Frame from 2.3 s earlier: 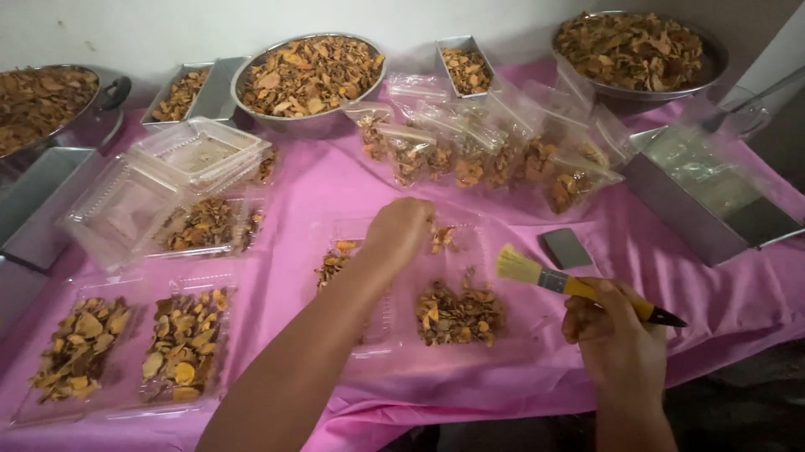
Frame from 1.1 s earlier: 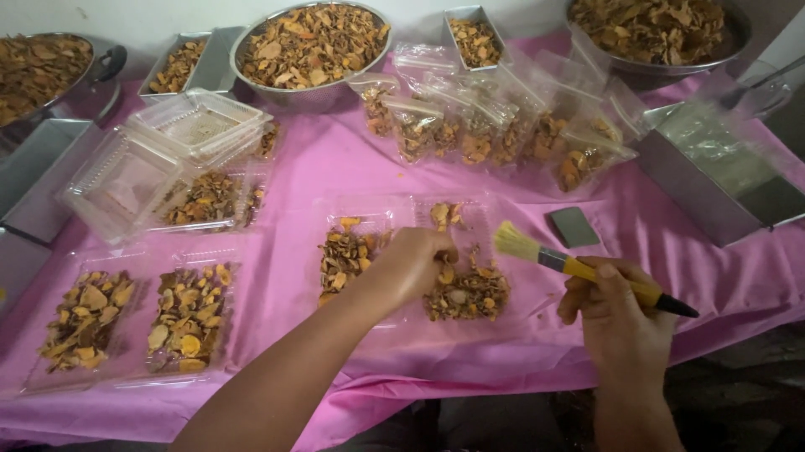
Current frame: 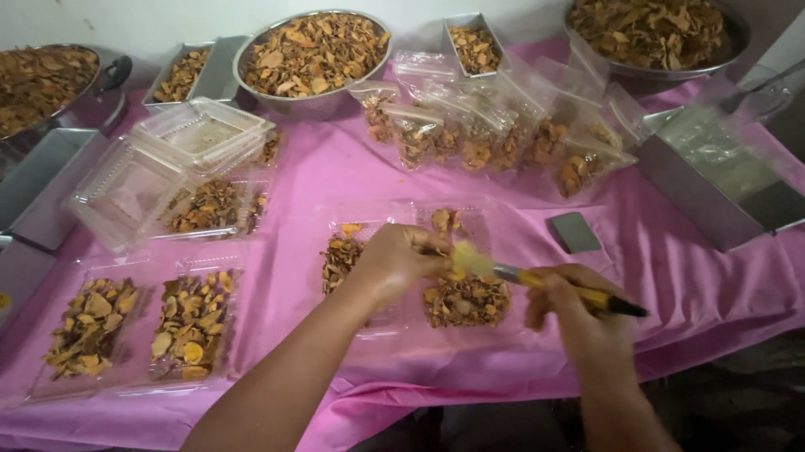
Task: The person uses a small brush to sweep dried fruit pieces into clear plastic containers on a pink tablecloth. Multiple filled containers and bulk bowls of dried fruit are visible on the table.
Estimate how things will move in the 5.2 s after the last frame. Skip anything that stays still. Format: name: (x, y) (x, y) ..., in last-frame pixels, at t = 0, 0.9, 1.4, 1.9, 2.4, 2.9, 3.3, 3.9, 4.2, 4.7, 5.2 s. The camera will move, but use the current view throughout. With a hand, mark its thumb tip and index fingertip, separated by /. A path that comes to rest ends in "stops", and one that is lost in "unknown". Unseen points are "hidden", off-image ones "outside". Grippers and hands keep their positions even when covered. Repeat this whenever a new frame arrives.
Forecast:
yellow-handled paintbrush: (546, 282) hidden hidden hidden (568, 361) (649, 343) (555, 288) (606, 288) (599, 291) (584, 301) (547, 309)
left hand: (453, 264)/(455, 253) (447, 205)/(457, 193) (431, 232)/(470, 221) (478, 260)/(479, 271) (480, 272)/(482, 290) (463, 256)/(476, 261) (458, 251)/(466, 223) (439, 202)/(455, 198) (448, 267)/(454, 276) (438, 282)/(444, 292) (457, 273)/(463, 266)

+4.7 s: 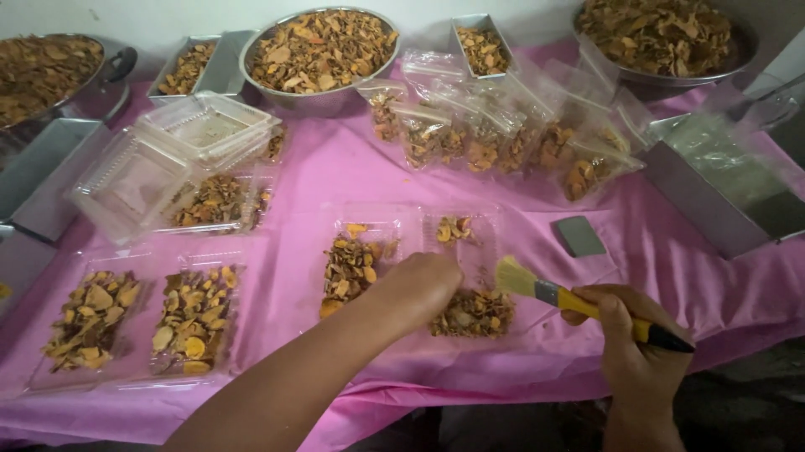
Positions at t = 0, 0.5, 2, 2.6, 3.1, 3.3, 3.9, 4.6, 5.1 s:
yellow-handled paintbrush: (586, 305) (549, 313) (557, 297) (605, 289) (601, 296) (598, 295) (583, 294) (543, 306) (559, 296)
left hand: (439, 283)/(445, 293) (459, 274)/(464, 267) (464, 267)/(474, 262) (448, 215)/(457, 229) (470, 262)/(457, 280) (459, 279)/(459, 288) (459, 269)/(455, 302) (460, 279)/(464, 281) (453, 284)/(462, 272)
right hand: (604, 294)/(581, 288) (565, 310)/(551, 311) (582, 293)/(562, 287) (627, 281)/(602, 280) (620, 285)/(597, 285) (619, 285)/(595, 282) (602, 283)/(581, 281) (560, 299)/(544, 295) (573, 290)/(551, 290)

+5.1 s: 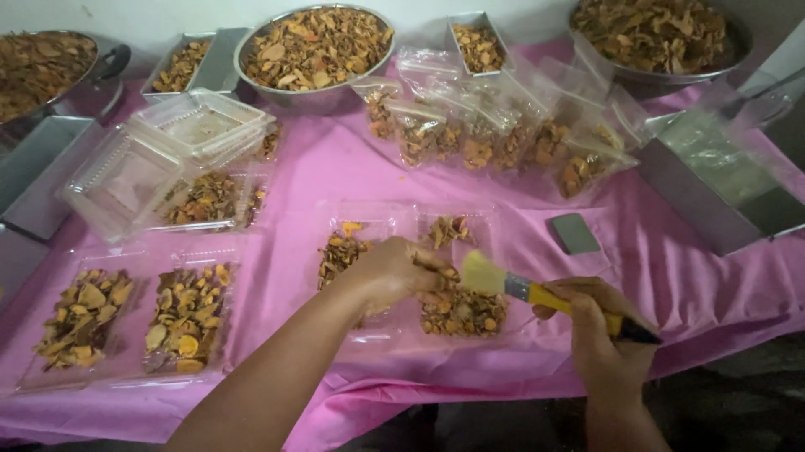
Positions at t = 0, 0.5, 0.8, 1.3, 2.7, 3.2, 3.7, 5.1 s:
yellow-handled paintbrush: (553, 299) (607, 278) (619, 281) (599, 294) (573, 297) (554, 305) (558, 296) (536, 311)
dried fruit piece: (450, 274) (447, 224) hidden hidden hidden hidden hidden hidden
dried fruit piece: hidden hidden hidden hidden (449, 291) (445, 279) (448, 266) (448, 249)
left hand: (446, 288)/(456, 275) (438, 233)/(453, 229) (428, 218)/(439, 227) (464, 313)/(480, 313) (451, 313)/(454, 291) (447, 284)/(449, 276) (448, 272)/(454, 258) (440, 255)/(443, 242)
right hand: (567, 293)/(545, 294) (632, 265)/(599, 268) (642, 265)/(613, 270) (624, 283)/(595, 282) (594, 276)/(566, 284) (567, 282)/(547, 294) (576, 284)/(553, 291) (556, 300)/(531, 306)

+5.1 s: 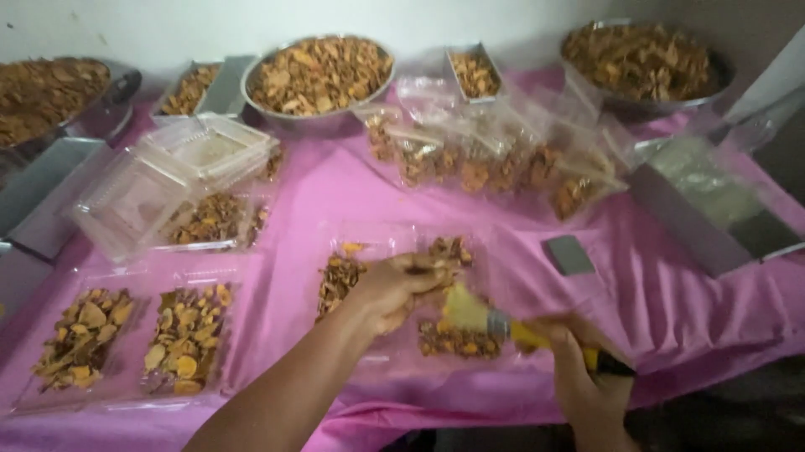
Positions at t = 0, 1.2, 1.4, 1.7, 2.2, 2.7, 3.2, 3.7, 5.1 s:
yellow-handled paintbrush: (535, 336) (595, 318) (604, 316) (602, 314) (604, 317) (600, 319) (595, 318) (541, 335) (530, 318)
dried fruit piece: hidden hidden hidden hidden hidden hidden hidden (449, 287) (433, 298)
left hand: (440, 278)/(443, 265) (439, 233)/(448, 237) (444, 232)/(455, 249) (481, 308)/(477, 339) (476, 320)/(476, 337) (440, 322)/(456, 324) (460, 306)/(463, 326) (454, 305)/(466, 295) (431, 309)/(440, 292)
right hand: (555, 325)/(530, 331) (623, 305)/(592, 315) (633, 302)/(597, 318) (631, 299)/(600, 311) (633, 302)/(598, 313) (628, 305)/(596, 313) (621, 305)/(594, 316) (565, 324)/(538, 324) (556, 308)/(531, 317)

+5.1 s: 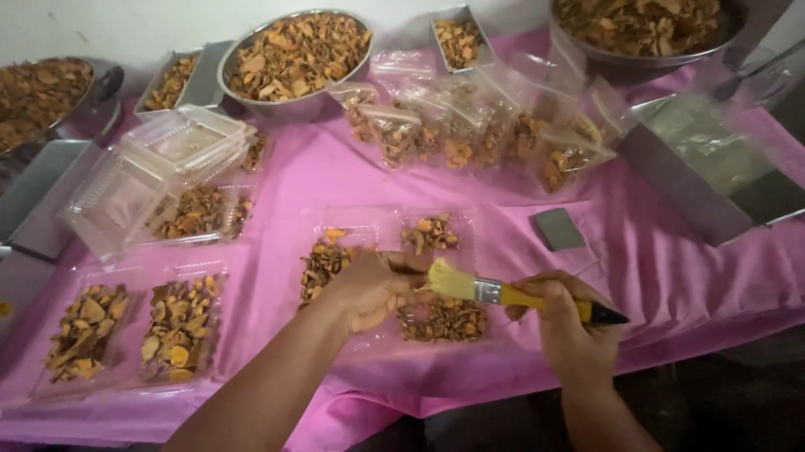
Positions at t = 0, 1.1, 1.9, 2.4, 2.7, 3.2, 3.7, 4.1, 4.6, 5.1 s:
yellow-handled paintbrush: (522, 296) (571, 288) (505, 271) (531, 291) (513, 279) (521, 276) (539, 288) stops
dried fruit piece: (425, 279) (436, 228) hidden hidden hidden hidden hidden hidden hidden hidden
left hand: (422, 290)/(432, 272) (433, 230)/(447, 221) (413, 372)/(441, 357) (420, 348)/(440, 342) (427, 352)/(452, 334) (427, 311)/(437, 299) (431, 283)/(428, 288) (445, 300)/(452, 299) (447, 296)/(458, 296) (438, 280)/(443, 275)
right hand: (549, 285)/(523, 296) (598, 275)/(569, 281) (502, 273)/(497, 276) (534, 282)/(528, 281) (515, 279)/(510, 273) (515, 278)/(512, 275) (544, 281)/(536, 276) (549, 283)/(539, 276) (548, 284)/(536, 277) (553, 283)/(535, 287)

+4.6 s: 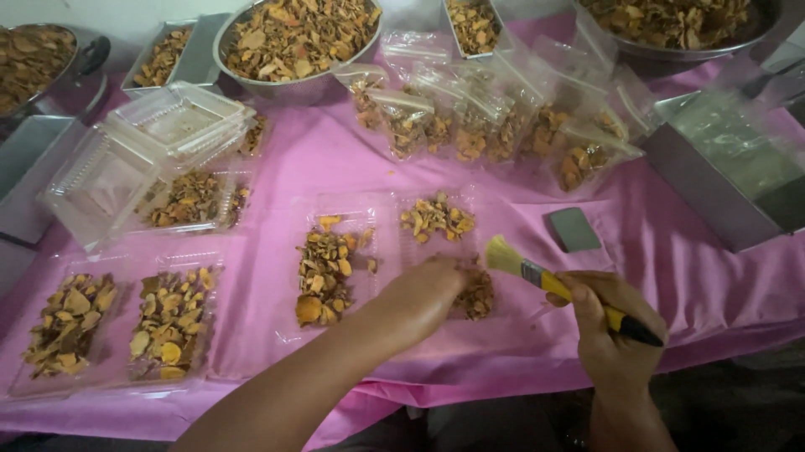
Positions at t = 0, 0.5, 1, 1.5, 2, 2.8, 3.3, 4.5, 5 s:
yellow-handled paintbrush: (566, 289) (565, 291) (547, 285) (532, 292) (548, 278) (557, 279) (576, 271) (531, 273) (531, 270)
dried fruit piece: hidden (445, 266) (447, 251) (440, 250) (440, 255) (440, 246) (428, 197) hidden hidden
left hand: (463, 293)/(473, 292) (453, 275)/(458, 269) (443, 255)/(447, 238) (439, 253)/(442, 236) (435, 257)/(436, 242) (433, 245)/(437, 233) (436, 198)/(433, 182) (452, 279)/(464, 278) (463, 308)/(467, 286)
right hand: (578, 283)/(563, 275) (582, 283)/(561, 286) (567, 290)/(547, 281) (558, 290)/(532, 287) (569, 274)/(548, 276) (579, 275)/(555, 272) (604, 263)/(573, 264) (528, 266)/(526, 269) (531, 262)/(526, 264)

